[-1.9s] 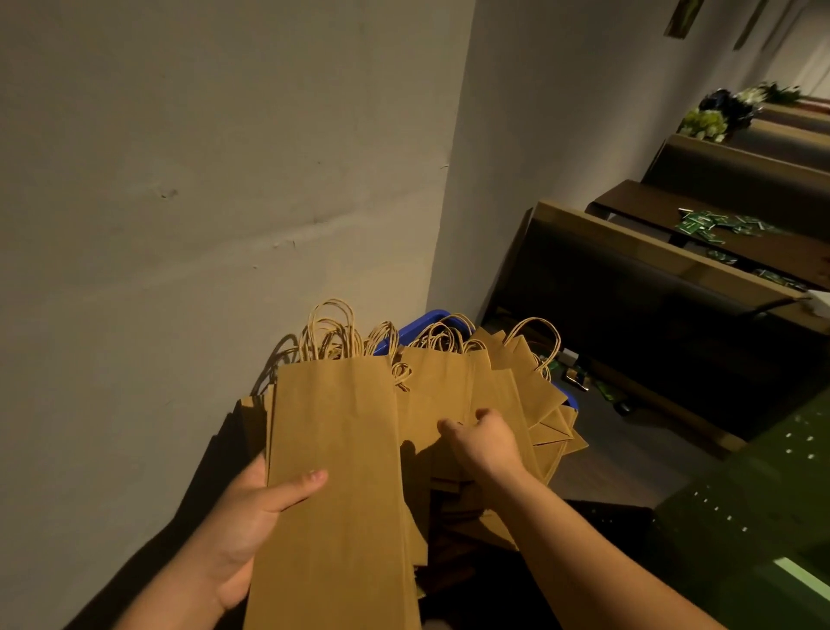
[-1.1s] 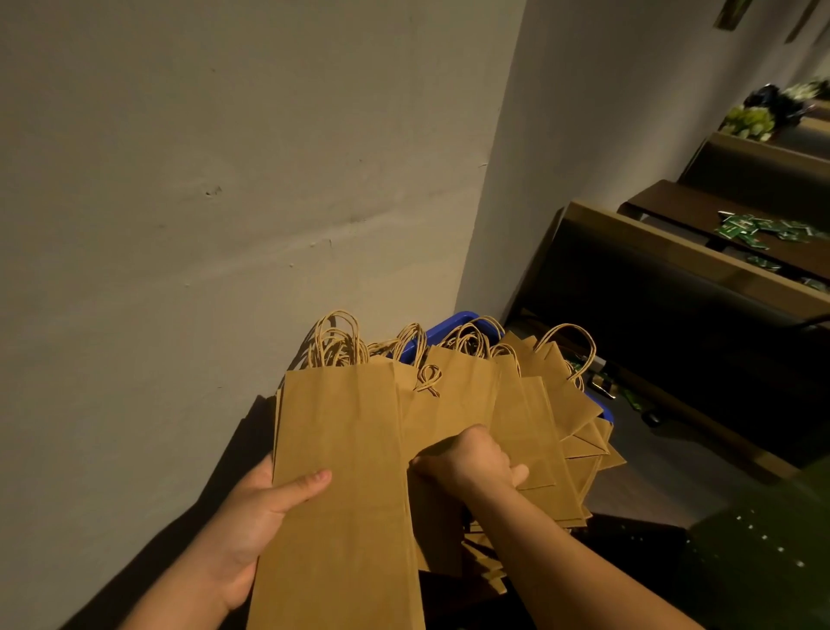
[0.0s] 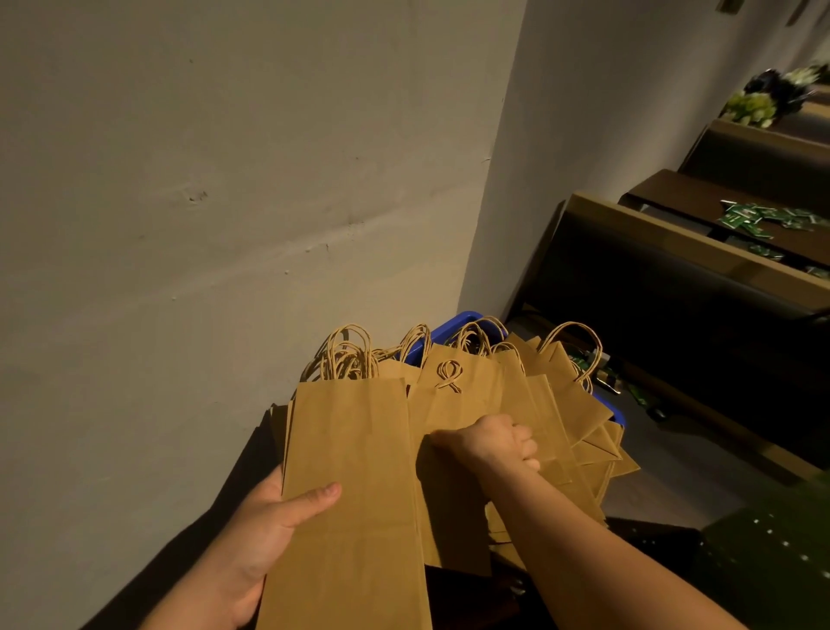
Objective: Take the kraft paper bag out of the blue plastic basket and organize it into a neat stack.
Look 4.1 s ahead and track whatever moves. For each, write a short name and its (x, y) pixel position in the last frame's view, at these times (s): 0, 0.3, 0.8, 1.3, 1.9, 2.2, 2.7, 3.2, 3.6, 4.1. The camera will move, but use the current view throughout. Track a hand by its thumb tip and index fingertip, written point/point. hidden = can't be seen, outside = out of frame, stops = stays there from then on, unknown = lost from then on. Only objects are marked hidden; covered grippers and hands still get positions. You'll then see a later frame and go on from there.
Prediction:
stack of kraft paper bags: (350, 509) (349, 510) (355, 517) (339, 523) (349, 542) (353, 532) (376, 524) (370, 520) (391, 535) (409, 540)
kraft paper bags with tangled handles: (456, 448) (455, 443) (482, 454) (528, 456) (503, 471) (500, 475) (460, 513) (539, 516) (472, 519) (432, 517)
left hand: (341, 495)/(337, 466) (340, 499)/(333, 470) (349, 496)/(344, 470) (336, 493)/(332, 460) (356, 462)/(371, 436) (351, 453)/(368, 446) (377, 476)/(373, 451) (360, 477)/(358, 452) (404, 478)/(399, 445) (396, 496)/(374, 442)
right hand: (430, 433)/(495, 429) (433, 425)/(484, 422) (493, 415)/(519, 407) (565, 419)/(565, 417) (539, 431)/(523, 423) (543, 430)/(519, 437) (509, 462)/(527, 486) (578, 444)/(544, 460) (512, 407)/(507, 414) (518, 472)/(515, 489)

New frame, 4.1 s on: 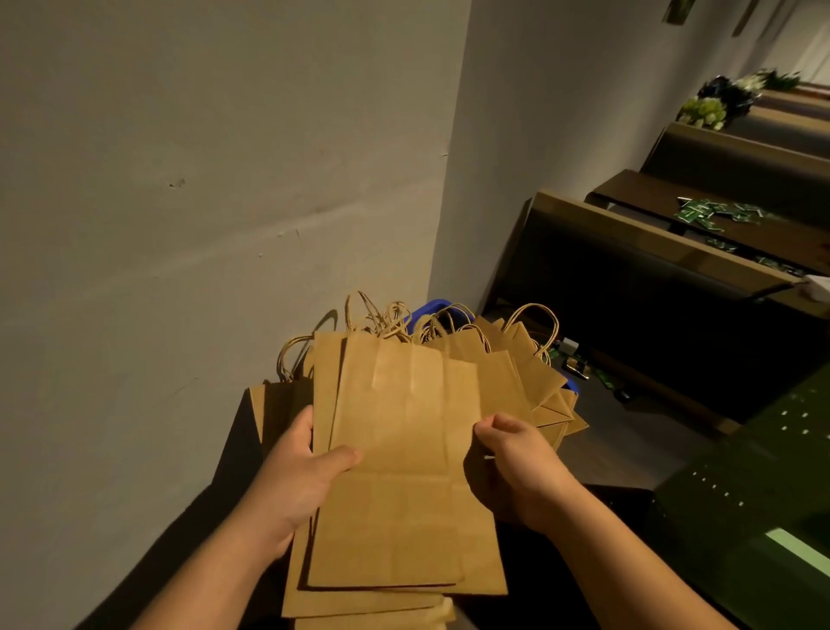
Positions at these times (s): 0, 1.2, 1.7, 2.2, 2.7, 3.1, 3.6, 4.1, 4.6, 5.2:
stack of kraft paper bags: (379, 487) (349, 493) (391, 489) (352, 471) (338, 465) (338, 466) (348, 474) (375, 485) (390, 488) (373, 485)
kraft paper bags with tangled handles: (399, 468) (421, 461) (394, 476) hidden hidden hidden hidden hidden hidden hidden
small bunch of kraft paper bags: hidden hidden hidden (456, 403) (440, 405) (440, 401) (469, 397) (446, 404) (395, 475) hidden
left hand: (365, 448)/(346, 406) (334, 426)/(335, 392) (380, 432)/(360, 404) (343, 435)/(331, 412) (322, 425)/(318, 409) (324, 427)/(319, 414) (335, 432)/(329, 417) (361, 428)/(350, 411) (383, 428)/(354, 410) (358, 447)/(348, 425)
right hand: (477, 429)/(474, 443) (471, 413)/(453, 410) (424, 398)/(449, 385) (478, 381)/(510, 384) (452, 420)/(500, 412) (431, 417)/(465, 418) (504, 406)/(499, 409) (478, 389)/(470, 400) (426, 440)/(448, 393) (476, 407)/(536, 405)

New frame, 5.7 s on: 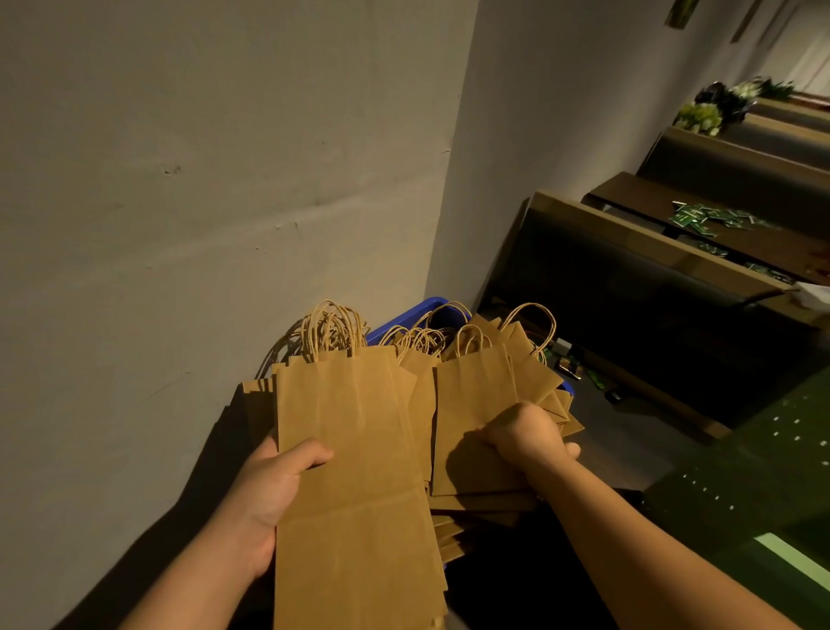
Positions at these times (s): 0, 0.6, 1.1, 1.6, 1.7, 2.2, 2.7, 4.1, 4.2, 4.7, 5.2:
stack of kraft paper bags: (353, 491) (354, 496) (346, 505) (374, 497) (376, 499) (321, 495) (275, 495) (277, 507) (282, 508) (307, 511) (342, 514)
small bunch of kraft paper bags: (480, 422) (512, 421) (426, 463) (377, 493) (379, 503) hidden hidden hidden hidden hidden hidden
small bunch of kraft paper bags: hidden hidden hidden hidden hidden (414, 413) (388, 404) (438, 407) (440, 416) (468, 442) (387, 505)
left hand: (334, 451)/(326, 430) (343, 434)/(333, 423) (325, 393)/(313, 403) (358, 451)/(339, 421) (359, 454)/(345, 425) (313, 465)/(303, 432) (269, 488)/(269, 433) (271, 485)/(274, 431) (280, 470)/(277, 432) (301, 461)/(294, 434) (292, 416)/(297, 412)
right hand: (483, 421)/(500, 428) (534, 396)/(531, 402) (457, 421)/(454, 404) (412, 431)/(434, 391) (401, 435)/(430, 395) (429, 395)/(433, 398) (351, 416)/(417, 420) (469, 380)/(477, 387) (465, 390)/(470, 401) (478, 396)/(470, 403) (413, 438)/(418, 410)

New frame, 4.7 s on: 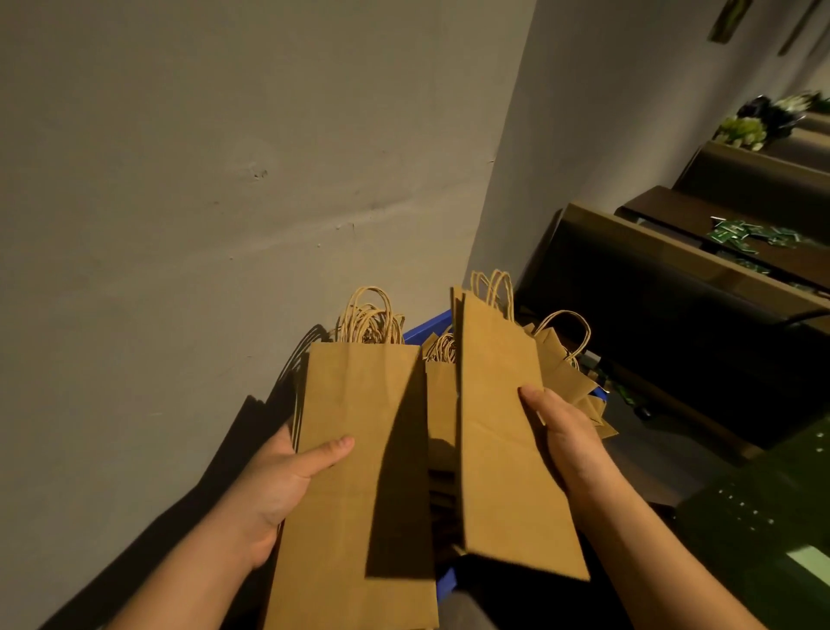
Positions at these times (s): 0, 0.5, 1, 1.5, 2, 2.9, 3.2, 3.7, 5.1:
stack of kraft paper bags: (358, 487) (390, 493) (402, 498) (371, 487) (361, 486) (357, 489) (355, 491) (353, 499) (395, 505)
small bunch of kraft paper bags: (508, 435) (434, 485) (404, 498) hidden hidden hidden hidden hidden hidden
small bunch of kraft paper bags: (442, 413) (442, 413) (442, 413) (442, 413) (442, 413) (479, 395) (481, 396) (475, 416) (413, 506)
left hand: (356, 440)/(346, 417) (350, 398)/(348, 398) (404, 449)/(387, 437) (366, 453)/(349, 427) (353, 454)/(340, 427) (350, 453)/(336, 429) (350, 455)/(335, 431) (349, 459)/(333, 436) (361, 414)/(357, 426)
right hand: (519, 392)/(509, 399) (458, 426)/(464, 400) (435, 439)/(457, 390) (475, 393)/(478, 386) (449, 411)/(511, 405) (480, 416)/(504, 407) (486, 409)/(510, 401) (498, 411)/(506, 406) (437, 467)/(449, 427)

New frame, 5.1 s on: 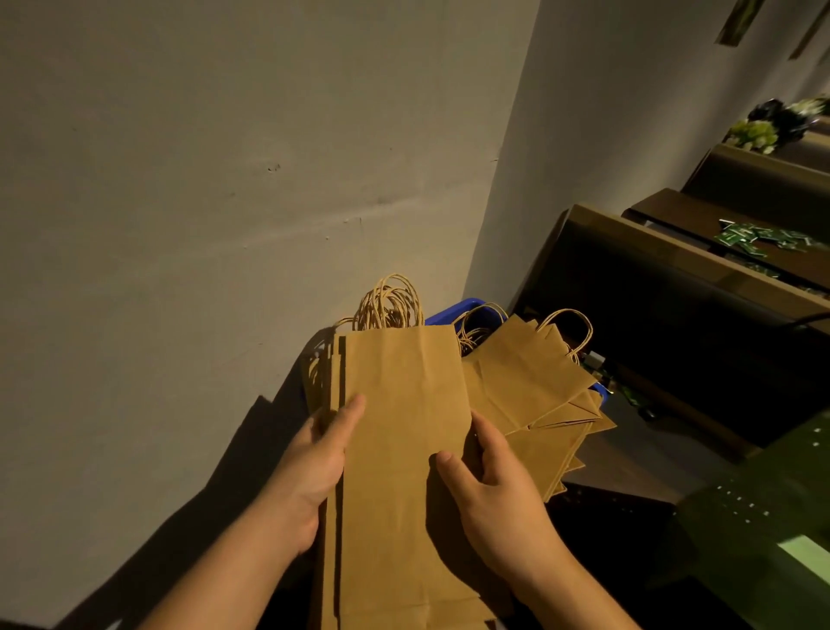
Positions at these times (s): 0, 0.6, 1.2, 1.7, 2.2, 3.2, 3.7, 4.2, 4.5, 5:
stack of kraft paper bags: (396, 483) (395, 484) (370, 475) (344, 470) (326, 472) (306, 461) (298, 461) stops
small bunch of kraft paper bags: (410, 470) (395, 482) hidden hidden hidden hidden hidden hidden hidden hidden
small bunch of kraft paper bags: hidden (460, 397) (460, 397) (444, 400) (453, 388) (437, 375) (430, 370) (413, 378) (403, 367) (426, 354)
left hand: (365, 396)/(361, 411) (387, 441)/(376, 423) (360, 446)/(346, 415) (345, 460)/(336, 422) (321, 462)/(323, 424) (306, 471)/(311, 425) (290, 474)/(301, 426) (286, 479)/(297, 428) (288, 477)/(294, 427) (295, 481)/(301, 432)
right hand: (436, 448)/(448, 409) (418, 449)/(427, 410) (439, 402)/(430, 408) (423, 425)/(480, 409) (471, 394)/(477, 405) (458, 383)/(460, 399) (440, 381)/(469, 388) (417, 398)/(422, 399) (401, 390)/(398, 393) (424, 380)/(432, 387)

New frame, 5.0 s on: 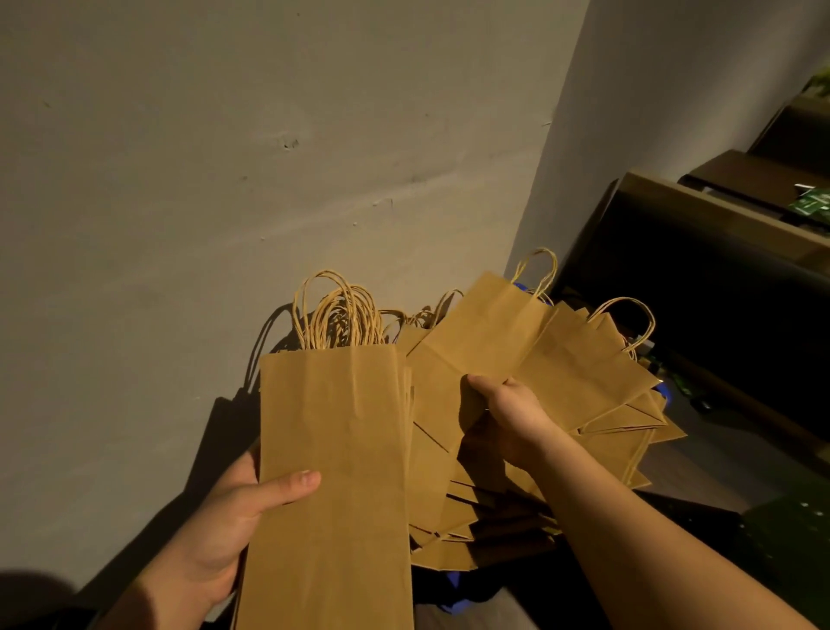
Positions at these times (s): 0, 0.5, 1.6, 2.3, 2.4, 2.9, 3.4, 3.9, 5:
stack of kraft paper bags: (328, 491) (360, 483) (491, 478) (671, 585) outside outside outside outside outside
small bunch of kraft paper bags: (469, 357) (496, 406) (542, 455) (676, 584) hidden hidden hidden hidden hidden
left hand: (323, 520)/(331, 443) (357, 467)/(351, 429) (477, 346)/(451, 374) (682, 527)/(668, 519) (732, 558)/(675, 527) outside outside outside outside
right hand: (464, 379)/(471, 386) (527, 385)/(532, 378) (584, 388)/(597, 350) (706, 525)/(698, 501) (762, 576)/(744, 544) outside outside outside outside

